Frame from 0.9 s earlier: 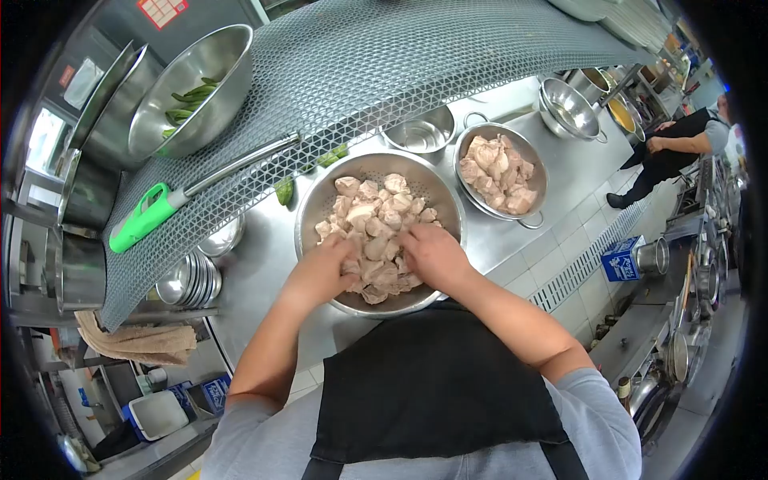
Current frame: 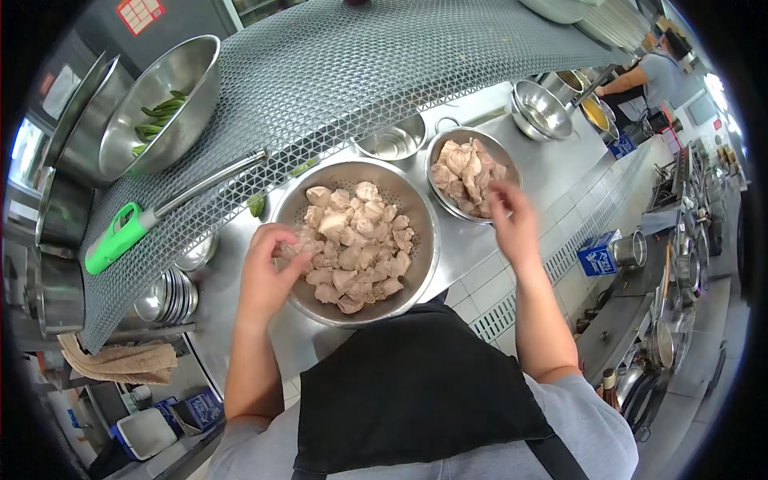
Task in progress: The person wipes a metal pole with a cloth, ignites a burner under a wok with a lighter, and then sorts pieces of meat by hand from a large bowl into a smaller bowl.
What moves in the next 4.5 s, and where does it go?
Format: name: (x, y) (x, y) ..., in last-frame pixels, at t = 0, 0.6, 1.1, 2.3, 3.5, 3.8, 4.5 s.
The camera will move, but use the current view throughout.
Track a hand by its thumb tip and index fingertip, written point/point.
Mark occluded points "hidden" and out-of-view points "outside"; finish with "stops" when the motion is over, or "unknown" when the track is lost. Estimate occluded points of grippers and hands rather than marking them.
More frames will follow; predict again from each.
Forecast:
small piece of cooked meat: (295, 246) (276, 235) (280, 231) (284, 229) (299, 233) (302, 235) hidden
left hand: (308, 256)/(293, 243) (284, 240)/(273, 228) (275, 235)/(270, 226) (274, 233)/(269, 222) (290, 239)/(285, 231) (299, 239)/(294, 233) (292, 240)/(287, 233)
right hand: (491, 196)/(494, 184) (430, 255)/(428, 246) (430, 256)/(427, 247) (445, 239)/(444, 231) (503, 180)/(507, 179) (483, 196)/(487, 183) (488, 188)/(492, 180)

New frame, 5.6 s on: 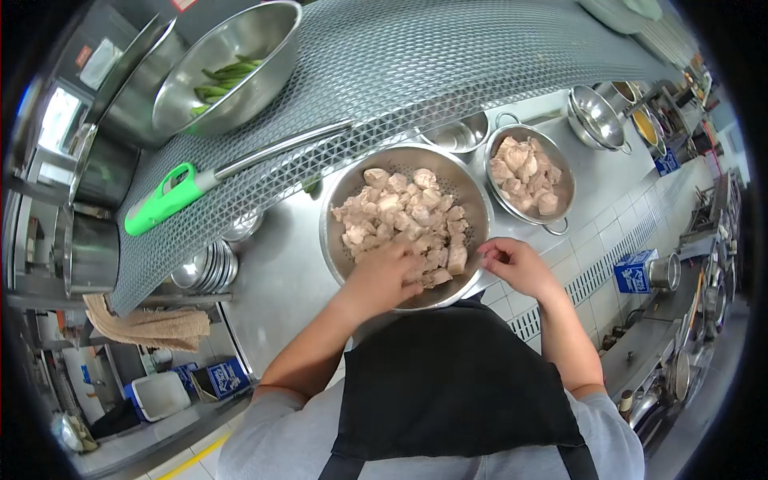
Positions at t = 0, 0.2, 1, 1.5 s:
large steel colander of meat: (406, 227) (406, 227) (388, 216) (408, 265)
left hand: (416, 277)/(418, 256) (416, 274)/(419, 248) (339, 253)/(340, 246) (362, 314)/(358, 306)
right hand: (483, 263)/(481, 255) (488, 271)/(487, 263) (499, 322)/(499, 313) (521, 361)/(517, 356)

